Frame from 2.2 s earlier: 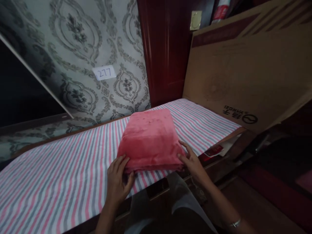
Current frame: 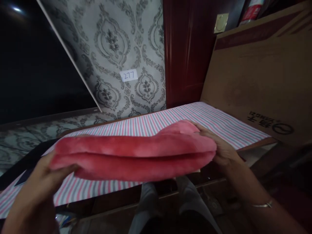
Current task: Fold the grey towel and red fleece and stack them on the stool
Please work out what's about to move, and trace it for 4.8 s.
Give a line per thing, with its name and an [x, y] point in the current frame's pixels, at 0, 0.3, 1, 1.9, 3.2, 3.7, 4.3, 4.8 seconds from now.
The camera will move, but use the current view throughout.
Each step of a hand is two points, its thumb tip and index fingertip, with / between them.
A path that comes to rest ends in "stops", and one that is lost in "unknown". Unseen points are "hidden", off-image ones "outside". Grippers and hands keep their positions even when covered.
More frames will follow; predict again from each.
red fleece: [139, 156] [143, 120] [152, 138] stops
left hand: [81, 164]/[84, 152] [102, 121]/[99, 113] [114, 149]/[119, 145] [150, 140]/[148, 131] [138, 120]/[139, 115] [142, 127]/[140, 122] stops

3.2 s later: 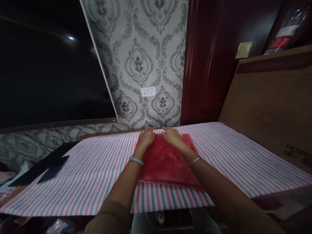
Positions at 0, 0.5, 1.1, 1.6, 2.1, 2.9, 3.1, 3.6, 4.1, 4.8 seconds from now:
left hand: [153, 134]/[155, 130] [156, 142]/[154, 136] [156, 141]/[154, 136] [155, 141]/[154, 135] [156, 140]/[154, 135] [154, 141]/[153, 135] [154, 140]/[153, 135] [155, 141]/[153, 135] [155, 141]/[153, 135] [164, 141]/[161, 136]
right hand: [164, 133]/[162, 129] [163, 143]/[163, 137] [188, 146]/[190, 139] [160, 149]/[161, 141] [176, 158]/[178, 148] [161, 140]/[162, 133] [168, 140]/[170, 134] [176, 139]/[179, 135] [171, 143]/[172, 135] [174, 144]/[173, 138]

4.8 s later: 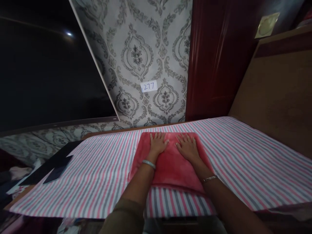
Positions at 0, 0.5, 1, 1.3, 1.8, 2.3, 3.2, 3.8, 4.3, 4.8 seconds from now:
left hand: [167, 140]/[164, 133] [149, 147]/[144, 140] [179, 159]/[173, 148] [164, 163]/[158, 152] [147, 167]/[142, 155] [159, 140]/[156, 134] stops

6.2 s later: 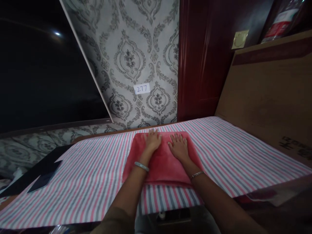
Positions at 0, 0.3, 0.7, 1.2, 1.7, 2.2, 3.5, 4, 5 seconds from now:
left hand: [160, 135]/[157, 131] [162, 139]/[159, 134] [147, 142]/[144, 136] [146, 152]/[144, 142] [141, 158]/[140, 150] [140, 157]/[140, 149] [139, 156]/[139, 148] [168, 141]/[167, 135] [142, 140]/[138, 136]
right hand: [169, 142]/[171, 136] [170, 144]/[171, 137] [170, 144]/[171, 137] [171, 143]/[172, 136] [164, 143]/[166, 136] [162, 160]/[164, 150] [174, 139]/[175, 133] [175, 139]/[175, 134] [164, 137]/[164, 131]

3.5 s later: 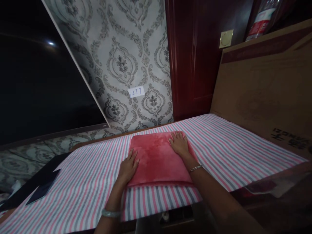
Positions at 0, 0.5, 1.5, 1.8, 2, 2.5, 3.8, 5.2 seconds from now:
left hand: [137, 159]/[137, 151] [165, 142]/[164, 135] [139, 143]/[136, 139] [139, 143]/[136, 139] [139, 143]/[136, 139] [140, 142]/[136, 139] [145, 153]/[143, 146] [126, 183]/[136, 171]
right hand: [170, 139]/[172, 133] [171, 139]/[172, 134] [160, 138]/[161, 132] [151, 143]/[152, 137] [165, 139]/[168, 133] [174, 140]/[178, 134] [171, 160]/[173, 149] [201, 182]/[189, 166]

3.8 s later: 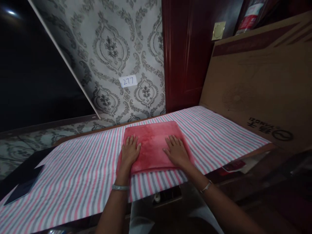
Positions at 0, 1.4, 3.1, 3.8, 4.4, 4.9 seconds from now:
red fleece: [154, 146] [155, 146] [155, 160] stops
left hand: [139, 144]/[137, 137] [120, 173]/[130, 161] [126, 135]/[125, 139] [136, 126]/[135, 125] [142, 135]/[139, 137] [133, 134]/[132, 139]
right hand: [164, 148]/[166, 139] [190, 165]/[181, 152] [172, 124]/[170, 131] [158, 124]/[157, 123] [157, 132]/[158, 133] [161, 131]/[161, 132]

